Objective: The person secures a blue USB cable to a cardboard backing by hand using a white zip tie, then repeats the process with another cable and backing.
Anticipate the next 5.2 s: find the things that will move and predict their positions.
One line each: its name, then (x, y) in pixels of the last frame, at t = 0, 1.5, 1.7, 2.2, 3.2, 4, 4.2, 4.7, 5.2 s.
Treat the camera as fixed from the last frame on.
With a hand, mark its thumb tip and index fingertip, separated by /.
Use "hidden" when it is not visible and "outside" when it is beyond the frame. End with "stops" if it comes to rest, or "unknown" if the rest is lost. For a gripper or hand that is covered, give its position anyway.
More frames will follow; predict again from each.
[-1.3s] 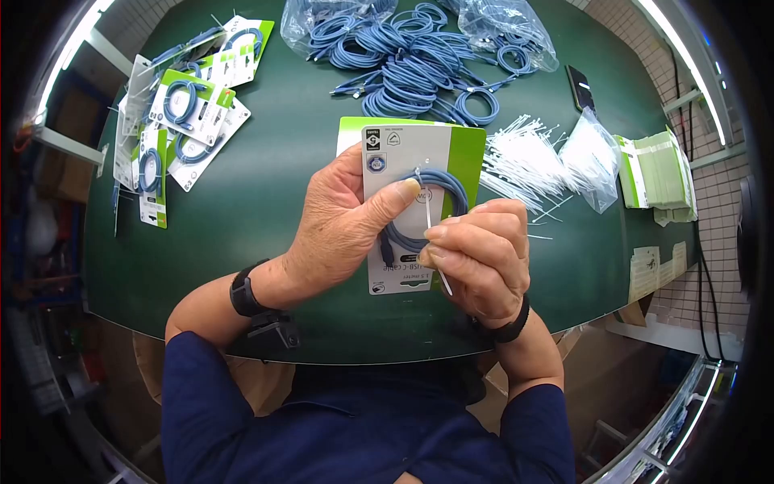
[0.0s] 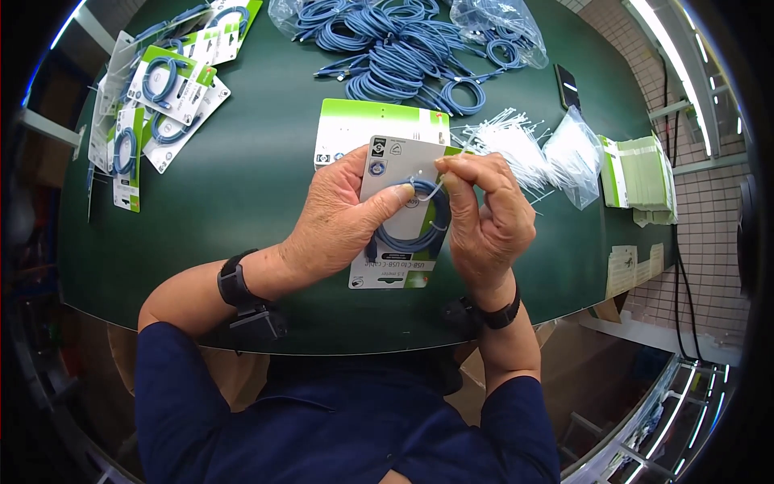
green and white backing card: (403, 213) (406, 209) (405, 211) (402, 208) (425, 222) (411, 233) (408, 237) (393, 198) (404, 195)
coiled blue USB cable: (411, 215) (410, 217) (408, 219) (405, 218) (415, 236) (400, 242) (399, 243) (395, 196) (405, 188)
white zip tie: (433, 192) (429, 208) (430, 205) (429, 202) (433, 218) (417, 211) (434, 178) (400, 155) (410, 151)
left hand: (409, 188)/(416, 160) (412, 195)/(420, 163) (410, 201)/(418, 166) (408, 198)/(419, 167) (418, 219)/(424, 190) (417, 227)/(414, 189) (412, 219)/(407, 186) (397, 159)/(391, 130) (405, 173)/(416, 120)
right hand: (439, 175)/(450, 163) (435, 190)/(440, 184) (433, 188)/(434, 177) (433, 192)/(431, 174) (445, 182)/(435, 180) (437, 161)/(437, 161) (455, 156)/(448, 155) (415, 186)/(411, 166) (436, 174)/(419, 151)

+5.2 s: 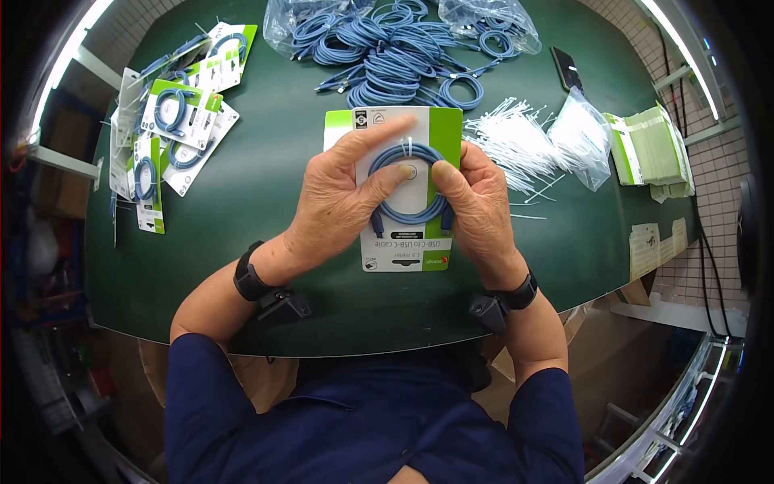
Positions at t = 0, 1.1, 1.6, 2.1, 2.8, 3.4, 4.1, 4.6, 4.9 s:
green and white backing card: (408, 190) (443, 158) (460, 152) (172, 37) hidden hidden hidden hidden hidden
coiled blue USB cable: (408, 184) (438, 167) (470, 148) (166, 34) hidden hidden hidden hidden hidden
coiled blue USB cable: (461, 92) (461, 92) (461, 92) (461, 92) (470, 86) (476, 82) (434, 126) (402, 170) (406, 169)
left hand: (405, 169)/(409, 117) (433, 221)/(431, 198) (426, 215)/(431, 190) (193, 63)/(200, 55) (475, 126)/(460, 113) (471, 91)/(469, 81) (434, 96)/(435, 102) (415, 148)/(411, 140) (422, 160)/(413, 142)
right hand: (435, 167)/(419, 147) (464, 168)/(456, 141) (510, 145)/(489, 120) (467, 132)/(452, 115) (494, 131)/(479, 122) (492, 133)/(478, 126) (483, 145)/(467, 135) (457, 163)/(438, 145) (457, 169)/(437, 147)

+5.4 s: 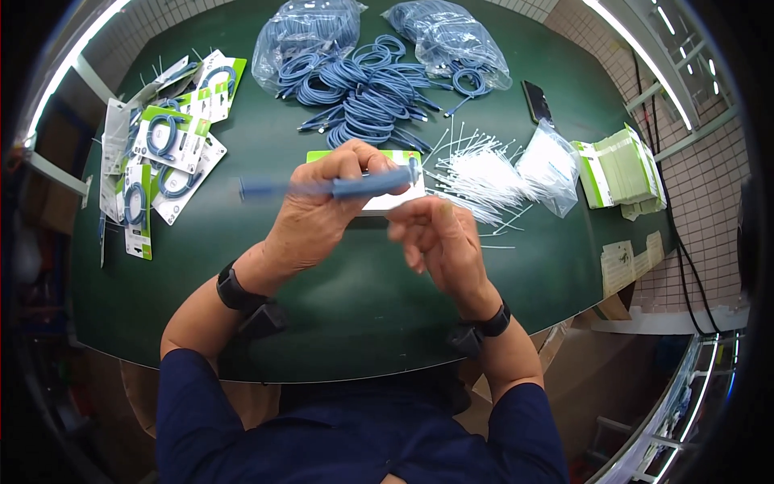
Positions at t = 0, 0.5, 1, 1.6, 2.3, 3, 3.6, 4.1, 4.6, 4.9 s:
coiled blue USB cable: (363, 185) (422, 188) (416, 174) (383, 211) (385, 234) (401, 179) (397, 184) (399, 187) (399, 205) (407, 204)
left hand: (375, 176)/(358, 182) (380, 169)/(383, 131) (364, 157)/(382, 141) (377, 169)/(390, 174) (382, 227)/(397, 210) (422, 262)/(448, 188) (403, 236)/(427, 210) (395, 239)/(412, 230) (383, 253)/(406, 241) (384, 250)/(407, 242)
right hand: (430, 210)/(406, 210) (447, 181)/(419, 179) (450, 180)/(418, 166) (407, 198)/(382, 221) (392, 241)/(395, 244) (433, 190)/(405, 191) (427, 197)/(417, 197) (405, 226)/(408, 202) (406, 249)/(407, 223) (421, 253)/(420, 228)

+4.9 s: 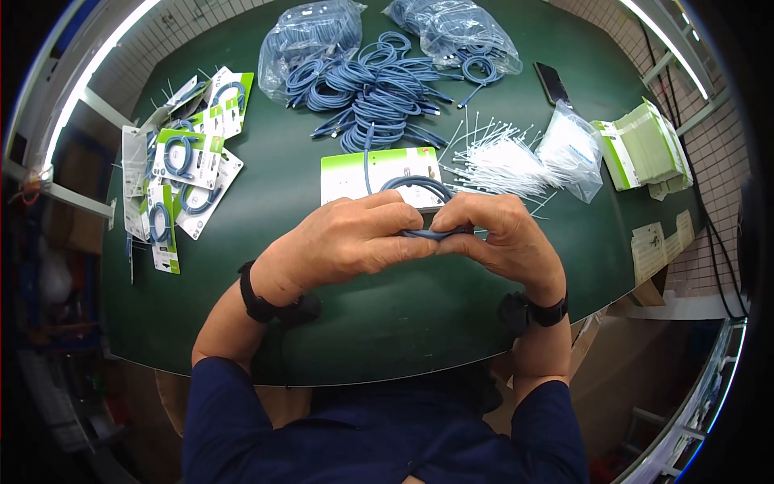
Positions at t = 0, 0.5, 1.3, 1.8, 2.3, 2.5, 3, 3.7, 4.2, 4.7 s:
coiled blue USB cable: (417, 206) (444, 159) (449, 152) (409, 180) (408, 179) (402, 180) (382, 222) (428, 154) (411, 173) (399, 165)
green and white backing card: (380, 178) (380, 178) (390, 181) (399, 243) (381, 252) (364, 241) (369, 259) (398, 164) (386, 178) (375, 174)
left hand: (401, 253)/(423, 244) (387, 205)/(392, 168) (361, 181)/(369, 159) (367, 258)/(371, 251) (379, 259)/(372, 241) (391, 271)/(389, 271) (362, 258)/(383, 262) (415, 203)/(416, 197) (393, 207)/(403, 209) (396, 194)/(407, 197)
right hand: (440, 253)/(437, 228) (453, 202)/(456, 188) (451, 194)/(462, 178) (415, 221)/(421, 210) (409, 214)/(419, 202) (404, 215)/(415, 204) (393, 255)/(397, 252) (433, 193)/(434, 181) (417, 214)/(421, 199) (413, 216)/(412, 200)

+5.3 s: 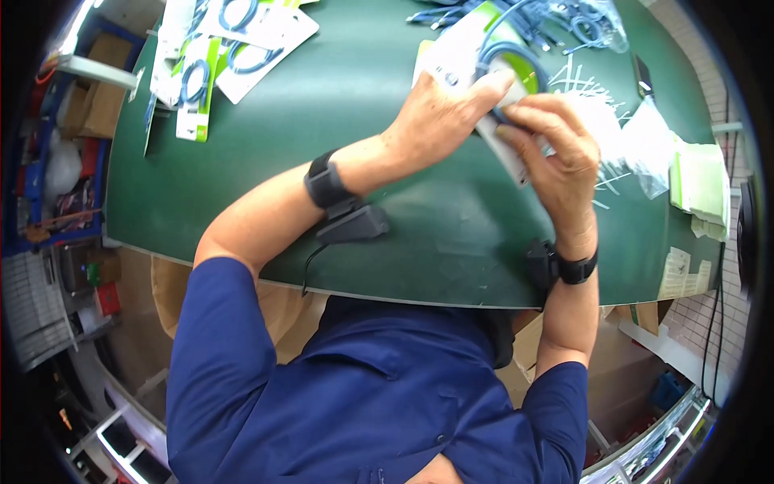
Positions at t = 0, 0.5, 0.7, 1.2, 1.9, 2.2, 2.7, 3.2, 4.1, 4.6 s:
coiled blue USB cable: (510, 80) (509, 88) (510, 88) (509, 89) (486, 65) (459, 38) (467, 37) (489, 110) (547, 329) hidden
green and white backing card: (490, 85) (490, 91) (491, 90) (488, 85) (484, 73) (461, 50) (468, 43) (488, 88) (526, 222) (516, 233)
white zip tie: hidden hidden hidden hidden hidden hidden hidden (612, 109) (629, 169) (600, 192)
left hand: (489, 116)/(488, 90) (511, 98)/(501, 97) (507, 92)/(502, 99) (502, 98)/(494, 96) (483, 71)/(474, 56) (458, 45)/(451, 35) (467, 46)/(452, 31) (469, 123)/(479, 96) (493, 202)/(534, 191) (493, 226)/(538, 218)
right hand: (510, 126)/(513, 107) (509, 137)/(514, 116) (508, 138)/(512, 118) (497, 138)/(505, 118) (572, 114)/(582, 101) (557, 141)/(561, 134) (563, 143)/(570, 141) (605, 114)/(607, 113) (608, 165)/(628, 154) (610, 198)/(624, 187)

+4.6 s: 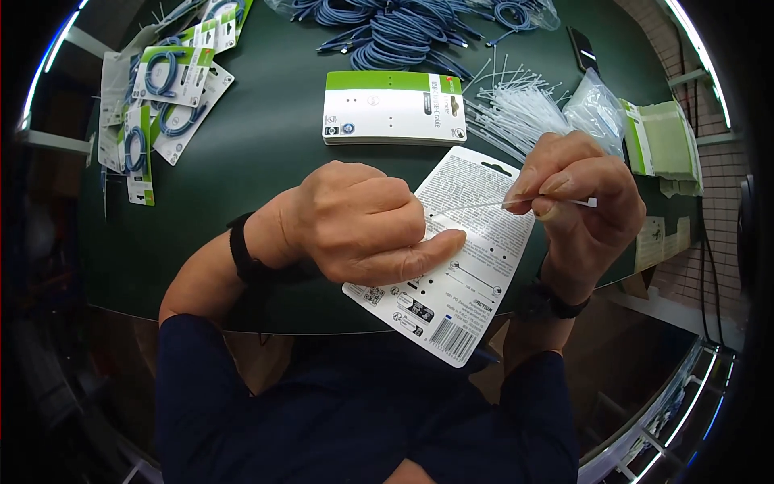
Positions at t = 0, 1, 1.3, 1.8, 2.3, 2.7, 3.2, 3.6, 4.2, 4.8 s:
coiled blue USB cable: hidden hidden hidden (428, 133) (421, 66) (441, 88) (451, 78) (449, 86) (449, 77) (439, 89)
green and white backing card: (440, 254) (443, 253) (447, 241) (420, 77) (434, 53) (436, 57) (444, 71) (443, 80) (451, 70) (446, 72)
white zip tie: (514, 203) (469, 212) (476, 192) (400, 170) (422, 141) (424, 133) (430, 136) (435, 139) (443, 144) (425, 173)
left hand: (418, 249)/(459, 237) (421, 244)/(454, 232) (428, 224)/(456, 209) (420, 131)/(417, 115) (417, 62)/(411, 61) (430, 89)/(421, 84) (449, 93)/(445, 80) (446, 93)/(446, 82) (437, 85)/(437, 79) (419, 83)/(423, 62)
right hand: (528, 207)/(546, 191) (459, 224)/(467, 209) (462, 206)/(469, 193) (559, 132)/(582, 121) (440, 134)/(429, 122) (434, 140)/(428, 127) (455, 110)/(467, 108) (455, 113)/(467, 111) (448, 144)/(466, 137) (417, 173)/(429, 165)

